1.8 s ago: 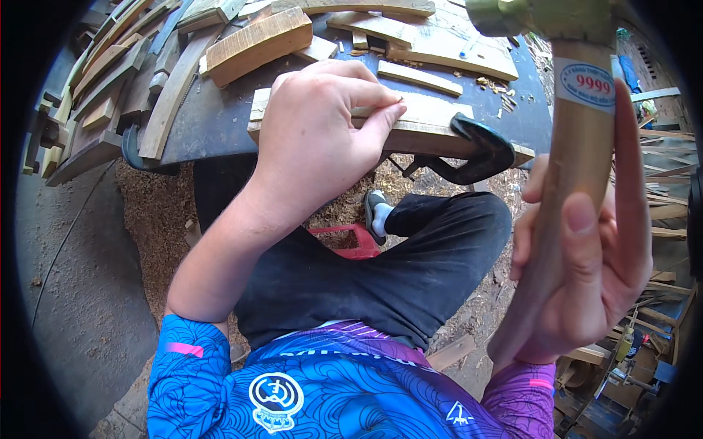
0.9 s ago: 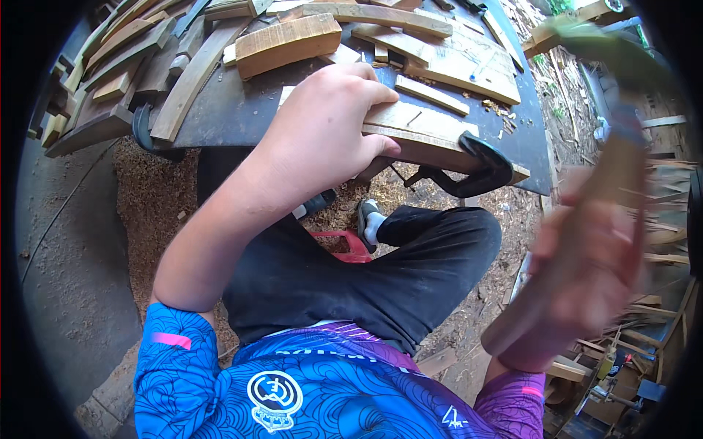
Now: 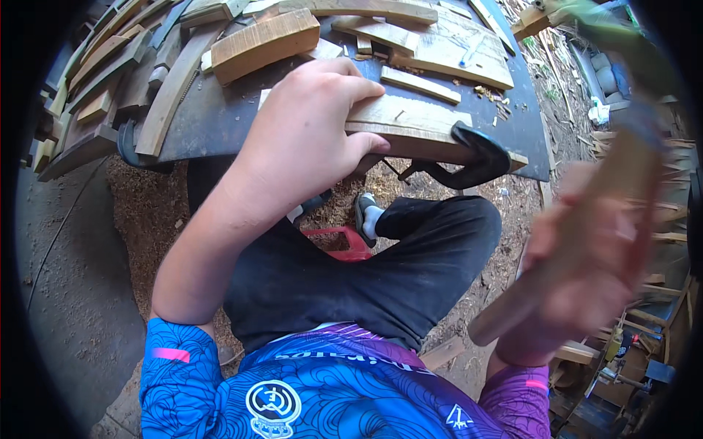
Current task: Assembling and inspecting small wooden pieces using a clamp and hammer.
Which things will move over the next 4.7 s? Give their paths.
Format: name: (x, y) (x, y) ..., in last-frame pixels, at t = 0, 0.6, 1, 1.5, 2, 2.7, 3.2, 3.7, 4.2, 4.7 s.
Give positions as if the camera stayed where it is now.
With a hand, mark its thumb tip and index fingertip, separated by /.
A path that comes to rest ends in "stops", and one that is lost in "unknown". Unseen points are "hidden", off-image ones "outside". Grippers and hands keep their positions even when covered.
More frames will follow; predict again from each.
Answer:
claw hammer with wooden handle: (621, 181) (572, 160) (457, 174) (514, 114) (508, 121) (522, 147) stops
black C-clamp: (479, 162) (479, 162) (479, 162) (479, 162) (479, 162) (479, 162) (447, 162) (441, 164) (438, 162) (417, 169)
left hand: (365, 138)/(365, 89) (368, 139)/(368, 90) (362, 140)/(362, 89) (351, 147)/(365, 95) (296, 180)/(312, 145) (359, 149)/(372, 95) (368, 146)/(384, 95) (370, 147)/(385, 95) (365, 143)/(380, 91) (362, 148)/(382, 96)
right hand: (556, 199)/(556, 143) (522, 183)/(540, 118) (454, 192)/(458, 119) (512, 125)/(506, 90) (519, 146)/(511, 111) (553, 162)/(546, 147) (398, 159)/(386, 154) (376, 141)/(359, 149) (397, 152)/(395, 137) (398, 187)/(387, 187)

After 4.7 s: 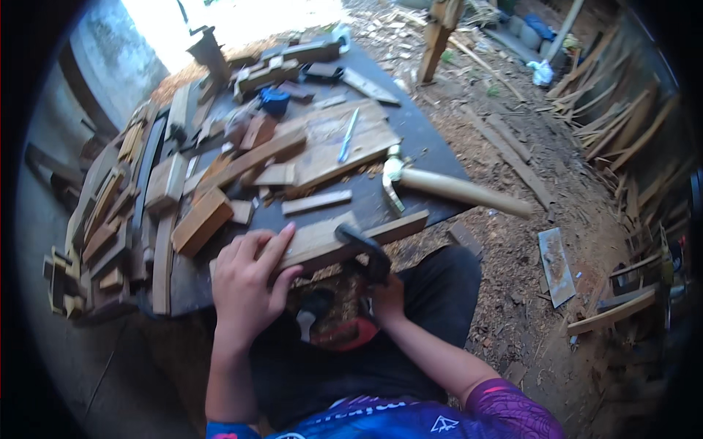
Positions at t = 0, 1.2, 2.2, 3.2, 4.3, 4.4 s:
black C-clamp: (371, 255) (348, 261) (339, 257) (345, 261) (336, 256) (332, 256)
right hand: (371, 273)/(363, 275) (341, 276)/(354, 264) (351, 273)/(337, 258) (357, 302)/(337, 273) (337, 273)/(331, 262) (341, 269)/(333, 262)

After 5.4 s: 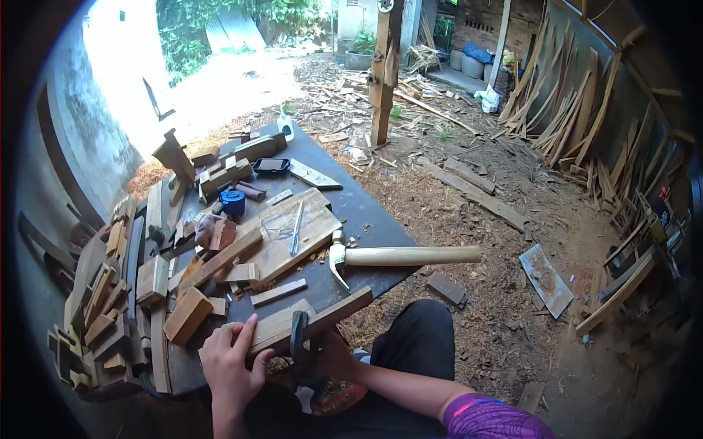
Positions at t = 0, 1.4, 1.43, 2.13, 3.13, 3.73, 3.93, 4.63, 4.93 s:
black C-clamp: (300, 344) (306, 333) (308, 332) (305, 336) (289, 334) (288, 334) (291, 333) (328, 322) (381, 285)
left hand: (269, 355)/(251, 318) (268, 354)/(251, 316) (270, 351)/(253, 313) (272, 352)/(253, 314) (291, 339)/(284, 323) (291, 338)/(283, 324) (294, 337)/(285, 324) (304, 339)/(286, 311) (258, 346)/(243, 318)
right hand: (297, 363)/(301, 327) (313, 343)/(306, 333) (318, 343)/(310, 331) (327, 335)/(327, 329) (313, 334)/(304, 334) (318, 339)/(318, 320) (321, 342)/(325, 322) (329, 334)/(342, 327) (396, 294)/(405, 286)

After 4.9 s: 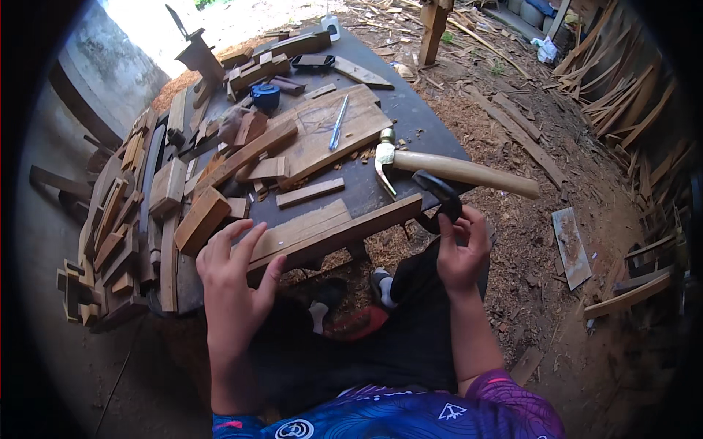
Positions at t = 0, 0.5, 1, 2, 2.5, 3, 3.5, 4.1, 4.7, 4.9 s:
black C-clamp: (442, 200) (421, 208) (423, 210) (411, 210) stops
nailed wooden channel assembly: (308, 233) (304, 268) (291, 269) (285, 262) (268, 246) (343, 304) (349, 295) (348, 295) (384, 249) (364, 286)
left hand: (277, 262)/(262, 230) (269, 295)/(262, 254) (262, 285)/(235, 247) (248, 311)/(226, 269) (247, 321)/(245, 292) (315, 345)/(279, 303) (304, 328)/(276, 299) (312, 365)/(306, 312) (201, 248)/(182, 232) (208, 252)/(183, 229)
right hand: (438, 218)/(450, 211) (439, 219)/(447, 213) (437, 218)/(445, 212) (454, 229)/(481, 202) (433, 261)/(450, 232) (326, 344)/(322, 283) (314, 345)/(309, 269) (354, 338)/(350, 241) (448, 238)/(408, 217) (423, 253)/(382, 239)

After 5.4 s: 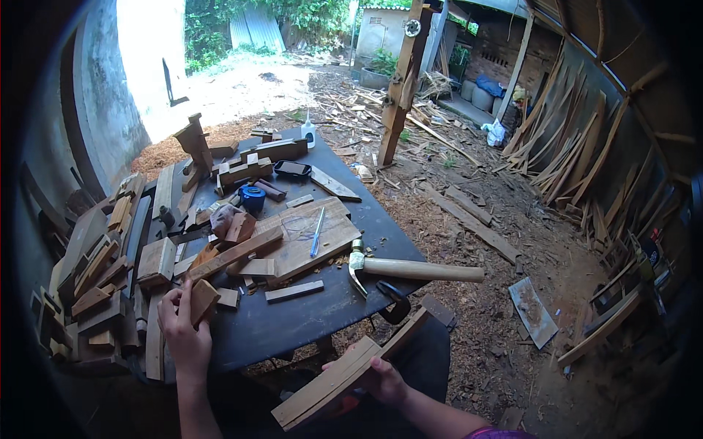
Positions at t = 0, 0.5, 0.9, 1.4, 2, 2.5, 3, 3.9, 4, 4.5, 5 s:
thick orange-brown wooden block: (200, 301) (227, 329) (225, 329) (188, 319) (185, 327) stops
left hand: (204, 318)/(185, 284) (196, 315)/(201, 308) (206, 333)/(190, 319) (194, 330)/(167, 318) outside outside outside (216, 435)/(205, 424) (216, 431)/(208, 423) (218, 420)/(217, 422) outside
right hand: (371, 358)/(344, 352) (394, 356)/(367, 328) (399, 351)/(375, 327) (381, 357)/(368, 336) (361, 367)/(351, 350) (359, 365)/(347, 349) (363, 363)/(351, 345) (364, 349)/(350, 340) (361, 349)/(349, 338) (360, 350)/(345, 343) (358, 354)/(348, 344)

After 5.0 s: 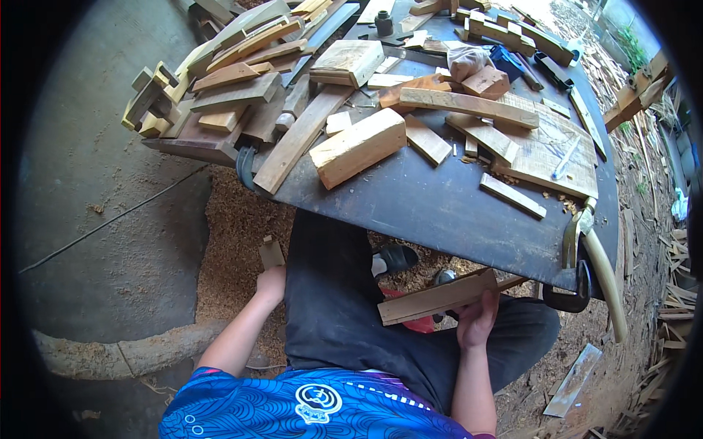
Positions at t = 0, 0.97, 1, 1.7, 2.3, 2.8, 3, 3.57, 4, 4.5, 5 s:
nailed wooden channel assembly: (446, 297) (440, 297) (438, 296) (438, 298) (427, 294) (406, 315) (400, 321) (479, 323) (445, 319) (468, 232) (452, 230)
long curved wooden strip: (470, 105) (470, 105) (470, 105) (470, 105) (470, 105) (470, 105) (470, 105) (470, 105) (470, 105) (470, 105) (500, 66)
left hand: (292, 273)/(288, 276) (296, 275)/(293, 276) (296, 274)/(292, 275) (292, 249)/(293, 246) (301, 228)/(298, 223) (290, 229)/(300, 228) (321, 253)/(313, 226) (393, 316)/(441, 264) (377, 313)/(404, 264) (414, 266)/(440, 203) (406, 246)/(439, 200)
right hand: (487, 294)/(486, 275) (483, 292)/(482, 274) (482, 292)/(481, 273) (480, 287)/(479, 274) (469, 285)/(465, 272) (436, 318)/(424, 287) (415, 336)/(420, 298) (514, 319)/(546, 259) (537, 195)/(557, 122) (527, 147)/(525, 107) (561, 89)/(561, 86)

